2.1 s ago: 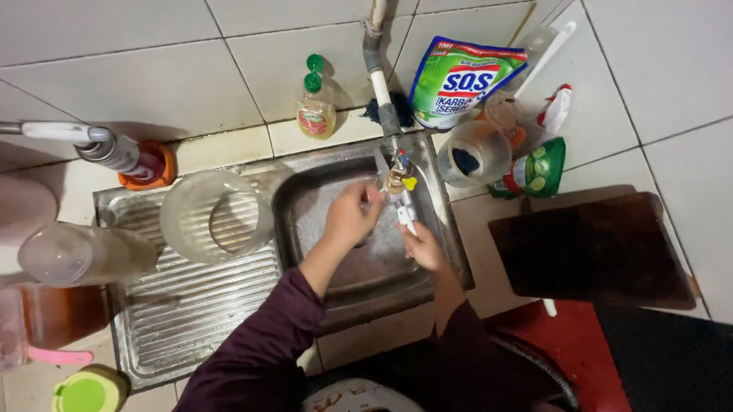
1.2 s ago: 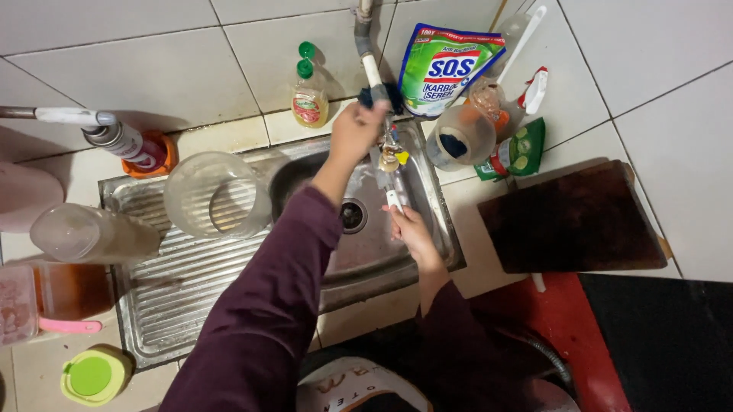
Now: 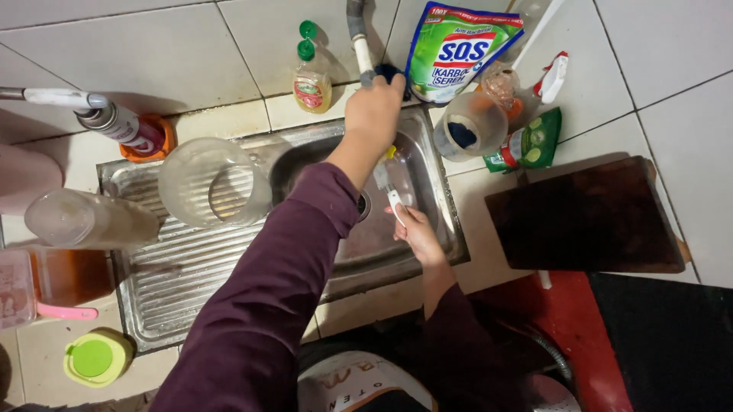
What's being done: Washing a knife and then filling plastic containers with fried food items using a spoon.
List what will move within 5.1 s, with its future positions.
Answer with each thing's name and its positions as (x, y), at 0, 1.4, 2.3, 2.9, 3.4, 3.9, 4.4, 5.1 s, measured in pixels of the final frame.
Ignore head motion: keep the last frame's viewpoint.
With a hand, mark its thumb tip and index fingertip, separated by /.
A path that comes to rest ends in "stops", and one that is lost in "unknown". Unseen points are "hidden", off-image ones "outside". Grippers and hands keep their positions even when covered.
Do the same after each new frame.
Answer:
white-handled knife: (388, 188) (394, 185) (376, 167) (381, 174) (363, 143) (340, 157) (371, 146) (210, 232)
clear round plastic jug: (213, 183) (213, 183) (213, 183) (213, 183) (213, 183) (213, 183) (213, 183) (231, 182)
left hand: (379, 113)/(393, 91) (334, 139)/(333, 145) (368, 144)/(365, 149) (384, 192)/(404, 196) (382, 157)/(382, 155) (358, 168)/(354, 158) (396, 155)/(392, 158) (237, 238)/(241, 235)
right hand: (397, 205)/(385, 211) (408, 205)/(402, 220) (383, 162)/(371, 187) (391, 200)/(393, 192) (403, 172)/(407, 166) (380, 139)/(381, 154) (408, 185)/(402, 183) (264, 192)/(263, 167)

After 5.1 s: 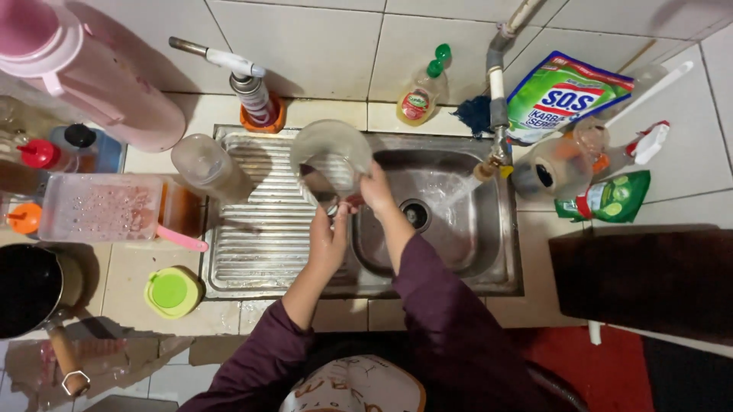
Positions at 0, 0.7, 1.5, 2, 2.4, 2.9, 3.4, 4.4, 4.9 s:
white-handled knife: (323, 195) (382, 206) (389, 182) (358, 254) (404, 373) outside outside hidden hidden
clear round plastic jug: (332, 160) (455, 190) (445, 191) stops
left hand: (344, 205)/(346, 204) (393, 223)/(394, 228) (402, 193)/(397, 190) (366, 261)/(364, 254) (358, 287)/(348, 249) outside outside unknown
right hand: (357, 176)/(359, 155) (475, 207)/(497, 212) (499, 175)/(466, 177) (341, 282)/(365, 252) (385, 410)/(398, 390) outside outside unknown

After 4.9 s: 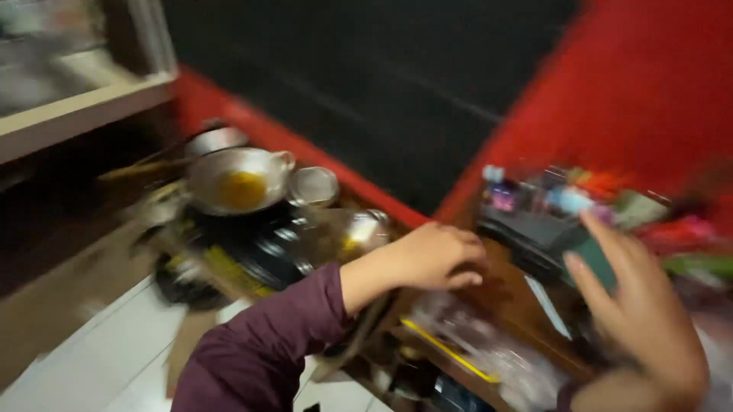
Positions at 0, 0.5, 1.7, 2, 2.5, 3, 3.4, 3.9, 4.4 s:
left hand: (477, 283)/(488, 269) outside outside outside unknown
right hand: (570, 265)/(576, 213) outside/(84, 397) outside outside unknown

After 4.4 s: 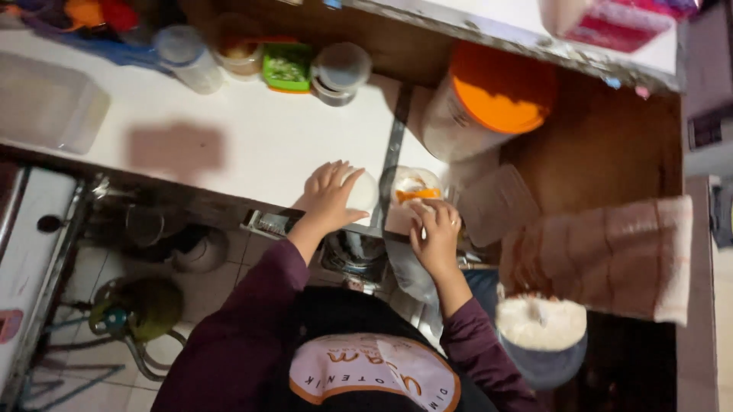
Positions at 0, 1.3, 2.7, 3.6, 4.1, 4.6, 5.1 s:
small round clear plastic cup: (416, 190) hidden hidden hidden hidden hidden (425, 176)
left hand: (364, 217)/(362, 172) outside unknown
right hand: (414, 226)/(411, 211) outside unknown

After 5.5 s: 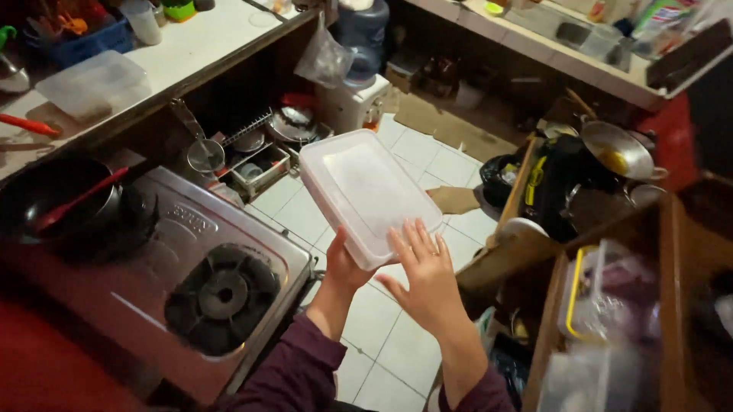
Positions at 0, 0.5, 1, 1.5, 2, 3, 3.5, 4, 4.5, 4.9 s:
rectangular clear container of fried food: (364, 204) (361, 103) (333, 33) (247, 51) (218, 50) outside outside outside outside outside
rectangular translucent lid: (371, 195) (369, 87) (336, 15) outside (215, 13) (206, 16) stops
left hand: (340, 224)/(375, 203) (353, 142)/(368, 133) (324, 69)/(336, 60) (253, 88)/(259, 80) (232, 78)/(230, 76) outside outside/(246, 3) outside outside outside
right hand: (375, 276)/(390, 232) (394, 144)/(390, 127) (363, 54)/(359, 47) outside (245, 19)/(245, 28) outside outside outside outside outside

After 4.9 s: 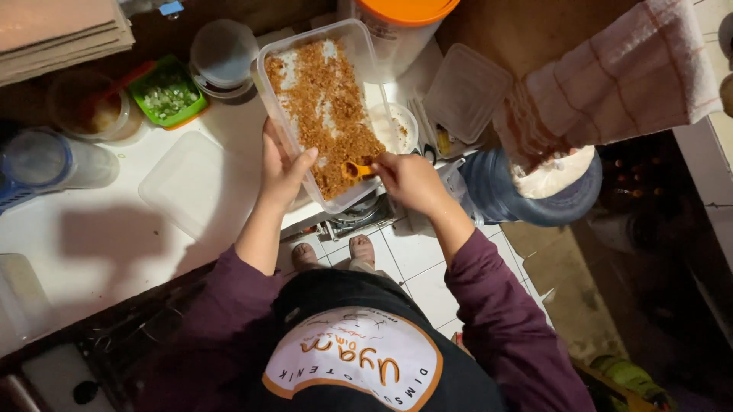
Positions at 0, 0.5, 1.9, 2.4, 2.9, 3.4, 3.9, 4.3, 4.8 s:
small orange spoon: (359, 169) (350, 173) (381, 125) (380, 110) (386, 114) (391, 114) (388, 135) (387, 113) (405, 113)
rectangular clear container of fried food: (324, 116) (317, 114) (318, 92) (326, 90) (332, 99) stops
left hand: (324, 145)/(274, 106) (318, 145)/(262, 112) (344, 130)/(267, 103) (357, 129)/(278, 104) (363, 130)/(285, 110) (367, 132)/(290, 112) (366, 132)/(288, 112) stops
right hand: (374, 168)/(375, 169) (361, 176)/(365, 175) (399, 124)/(392, 124) (401, 118)/(390, 113) (404, 122)/(396, 117) (410, 120)/(402, 117) (405, 138)/(397, 137) (406, 119)/(397, 117) (420, 120)/(412, 117)

